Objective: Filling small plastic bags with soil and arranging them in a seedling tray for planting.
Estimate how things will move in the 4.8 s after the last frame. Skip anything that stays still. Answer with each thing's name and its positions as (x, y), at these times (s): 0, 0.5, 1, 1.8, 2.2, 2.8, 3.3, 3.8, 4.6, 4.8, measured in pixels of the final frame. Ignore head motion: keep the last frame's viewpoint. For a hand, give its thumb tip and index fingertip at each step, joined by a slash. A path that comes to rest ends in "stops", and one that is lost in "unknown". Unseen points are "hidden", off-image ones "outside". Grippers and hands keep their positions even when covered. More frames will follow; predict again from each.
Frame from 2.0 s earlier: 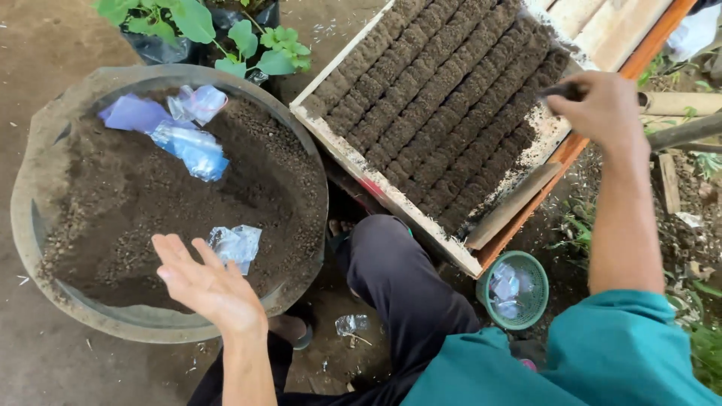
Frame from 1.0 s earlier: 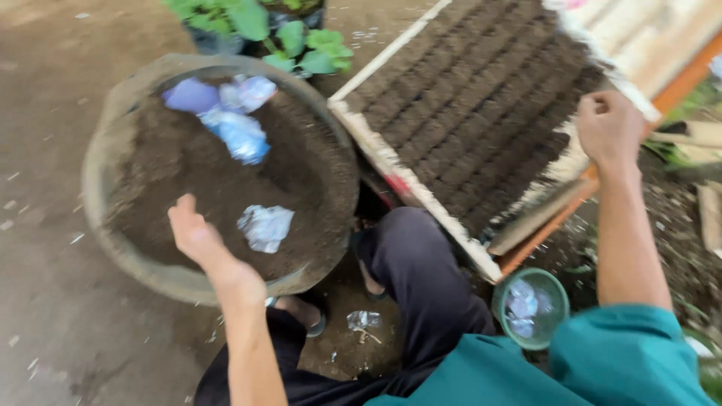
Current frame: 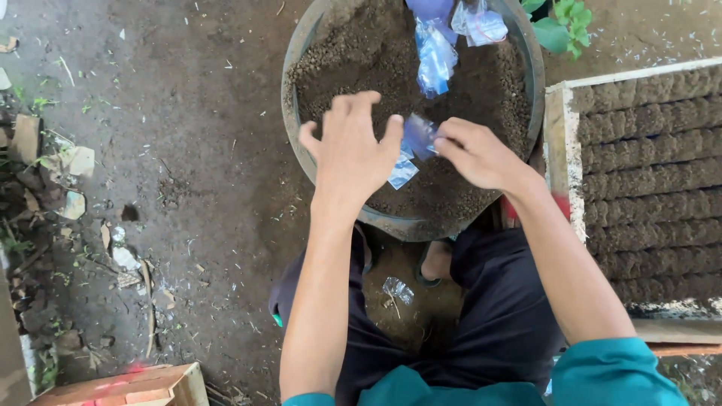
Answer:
small translucent purple plastic bag: (419, 135) (449, 129) (429, 108) (442, 131) (449, 132) (426, 138) (416, 146) (401, 117) (434, 151) (441, 157)
small clear bluish plastic bag: hidden (432, 158) (399, 178) stops
left hand: (400, 118)/(380, 100) (443, 114)/(439, 129) (419, 106)/(426, 115) (438, 121)/(440, 132) (443, 124)/(433, 141) (424, 120)/(423, 135) (435, 144)/(433, 119) (408, 140)/(412, 133) (454, 168)/(445, 140) (455, 172)/(447, 148)
right hand: (437, 141)/(441, 152) (456, 137)/(451, 152) (420, 173)/(414, 147) (446, 137)/(445, 122) (461, 146)/(456, 112) (432, 175)/(442, 136) (431, 191)/(410, 132) (478, 119)/(456, 114) (432, 147)/(441, 152) (475, 83)/(464, 115)

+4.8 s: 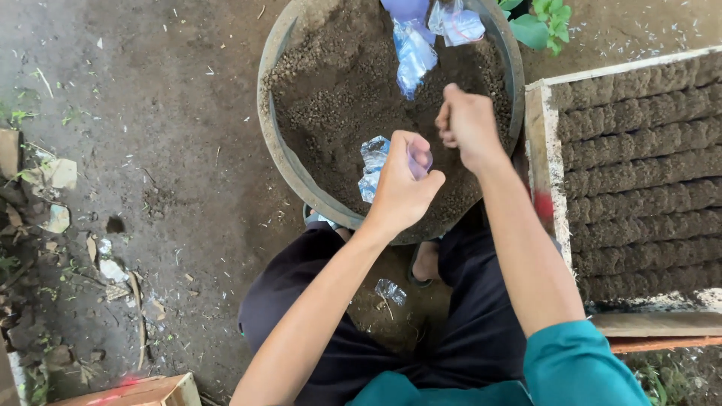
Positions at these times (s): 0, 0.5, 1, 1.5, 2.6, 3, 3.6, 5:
small translucent purple plastic bag: (419, 161) (446, 169) (449, 171) (451, 174) (459, 185) (445, 174) (472, 193) (462, 189)
left hand: (433, 177)/(425, 152) (458, 176)/(448, 163) (456, 180)/(453, 165) (468, 201)/(466, 170) (467, 207)/(467, 175) (435, 188)/(446, 165) (486, 217)/(485, 186) (455, 154)/(468, 154)
right hand: (452, 85)/(443, 118) (503, 60)/(492, 117) (505, 65)/(493, 129) (518, 69)/(506, 135) (521, 78)/(508, 147) (528, 74)/(518, 136) (564, 87)/(550, 163) (531, 103)/(502, 164)

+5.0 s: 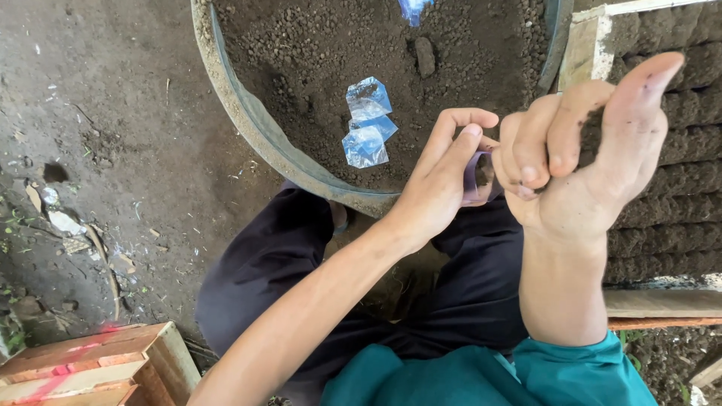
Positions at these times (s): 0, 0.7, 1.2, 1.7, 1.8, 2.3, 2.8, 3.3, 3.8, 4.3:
small translucent purple plastic bag: (479, 175) (480, 167) (479, 169) (465, 169) (462, 159) (446, 117) (568, 109) outside outside outside
left hand: (475, 127)/(493, 125) (469, 120)/(488, 119) (469, 120)/(488, 119) (470, 118)/(495, 118) (458, 114)/(486, 110) (417, 87)/(436, 54) (426, 95)/(479, 8) (384, 90)/outside (365, 96)/outside (366, 53)/outside
right hand: (662, 86)/(561, 171) (668, 75)/(577, 175) (646, 89)/(573, 181) (631, 167)/(522, 222) (663, 198)/(530, 170) (428, 126)/(454, 162) (514, 114)/(619, 147) outside outside outside

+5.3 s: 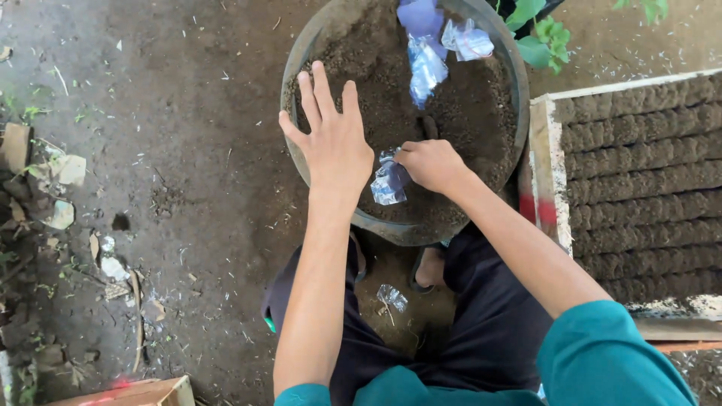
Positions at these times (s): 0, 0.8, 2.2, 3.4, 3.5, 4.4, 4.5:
small translucent purple plastic bag: (391, 158) (433, 133) (446, 128) (419, 136) (415, 138) (412, 112) (411, 111)
left hand: (344, 136)/(350, 89) (443, 109)/(442, 132) (460, 116)/(461, 132) (402, 118)/(417, 112) (392, 121)/(408, 118) (426, 99)/(407, 99) (425, 98)/(407, 98)
right hand: (407, 162)/(404, 161) (444, 121)/(440, 148) (456, 144)/(470, 100) (434, 182)/(418, 125) (430, 176)/(416, 128) (323, 25)/(337, 24) (323, 23)/(334, 33)

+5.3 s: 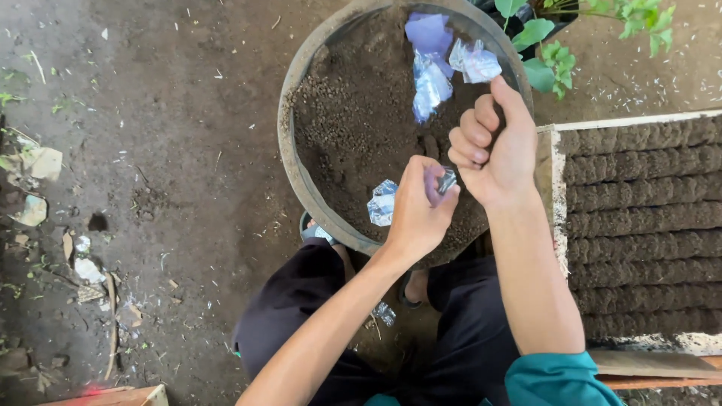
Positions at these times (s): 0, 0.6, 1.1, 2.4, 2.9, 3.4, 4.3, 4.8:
small translucent purple plastic bag: (440, 183) (473, 181) (480, 186) (486, 197) (487, 195) stops
left hand: (454, 186)/(441, 179) (490, 189)/(473, 178) (493, 196)/(482, 180) (499, 214)/(490, 193) (499, 213)/(489, 190) (496, 213)/(489, 188) (497, 211)/(484, 180) (502, 212)/(486, 182)
right hand: (494, 81)/(500, 131) (559, 81)/(533, 140) (580, 86)/(548, 146) (563, 101)/(552, 169) (571, 105)/(543, 172) (567, 106)/(545, 174) (561, 111)/(545, 172) (552, 114)/(537, 176)

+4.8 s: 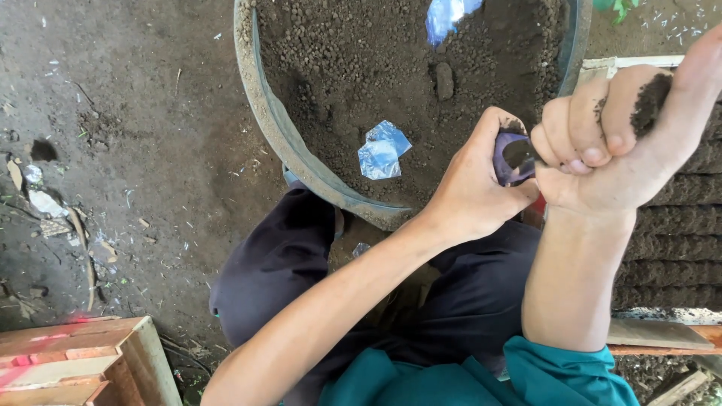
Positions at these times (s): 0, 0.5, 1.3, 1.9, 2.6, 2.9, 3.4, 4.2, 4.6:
small translucent purple plastic bag: (514, 158) (515, 155) (511, 147) (501, 107) (655, 163) outside outside outside hidden
left hand: (536, 187)/(522, 145) (532, 181)/(518, 139) (544, 179)/(522, 138) (465, 88)/(522, 84) (514, 121)/(540, 82) (504, 106)/(471, 52) (487, 116)/(457, 60) (478, 90)/(453, 28) (401, 109)/(448, 27)
right hand: (703, 56)/(618, 156) (700, 73)/(628, 145) outside/(587, 141) (499, 129)/(501, 94) (643, 189)/(626, 162) outside outside outside outside

